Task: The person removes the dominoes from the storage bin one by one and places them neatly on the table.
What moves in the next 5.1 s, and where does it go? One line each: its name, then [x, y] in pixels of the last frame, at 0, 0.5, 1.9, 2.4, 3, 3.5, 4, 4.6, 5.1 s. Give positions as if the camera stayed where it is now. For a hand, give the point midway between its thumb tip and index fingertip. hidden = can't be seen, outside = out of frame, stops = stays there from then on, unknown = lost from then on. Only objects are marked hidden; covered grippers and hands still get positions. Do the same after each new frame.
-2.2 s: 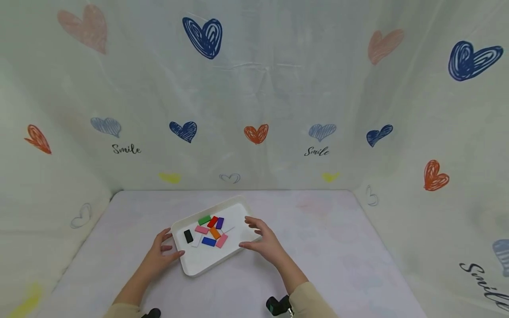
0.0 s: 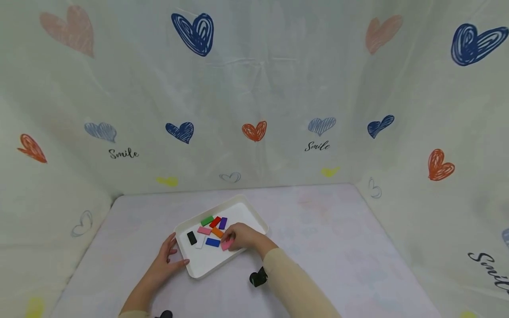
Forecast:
pink domino: [227, 244] [226, 237] [269, 225] [280, 227] stops
right hand: [221, 248] [220, 241] [265, 227] [277, 231] [276, 232] [275, 232] [275, 232] [275, 229] [258, 224]

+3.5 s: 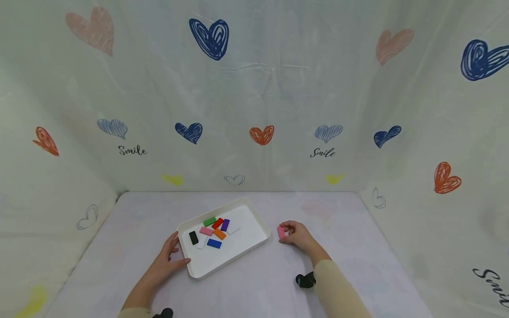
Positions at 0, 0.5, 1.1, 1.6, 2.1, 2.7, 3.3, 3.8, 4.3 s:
right hand: [277, 236] [277, 236] [277, 233] [260, 227] [241, 229] [229, 232] [228, 234] stops

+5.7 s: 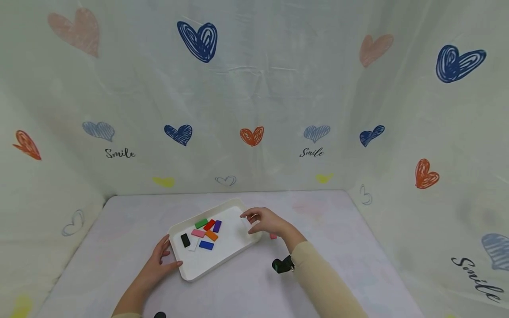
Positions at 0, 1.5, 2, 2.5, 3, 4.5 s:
white domino: [247, 224] [281, 229] stops
right hand: [242, 228] [277, 232] [276, 233] [276, 233] [275, 233] [273, 229]

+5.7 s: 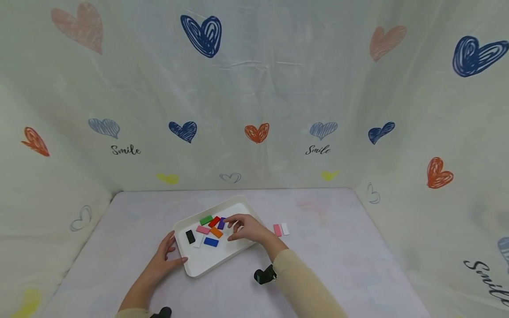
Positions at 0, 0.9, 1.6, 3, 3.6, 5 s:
blue domino: [211, 242] [211, 242] [210, 241] [226, 236] [245, 228] [288, 224]
right hand: [222, 232] [207, 244] [206, 247] [222, 239] [240, 231] [285, 229]

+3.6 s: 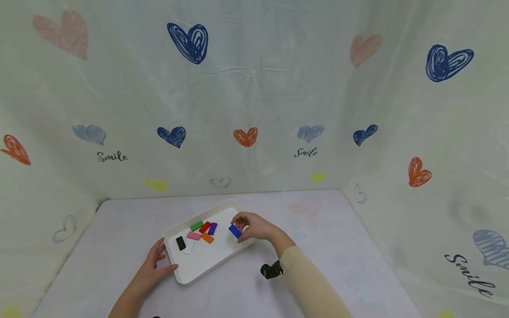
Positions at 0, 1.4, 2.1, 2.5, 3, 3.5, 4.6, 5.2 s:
blue domino: [235, 231] [279, 226] [283, 229] stops
right hand: [231, 235] [276, 231] [281, 233] [281, 233] [281, 233] [281, 233] [275, 222] [239, 227]

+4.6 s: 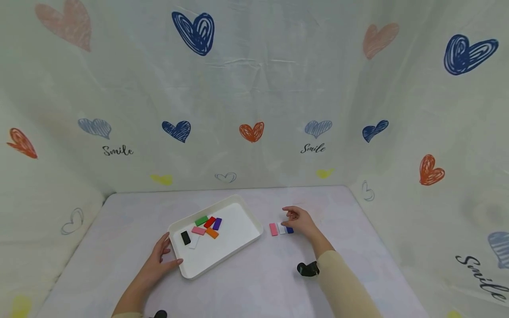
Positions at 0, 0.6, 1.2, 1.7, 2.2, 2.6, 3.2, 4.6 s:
right hand: [280, 218] [244, 223] [218, 232] [210, 234] [208, 237] stops

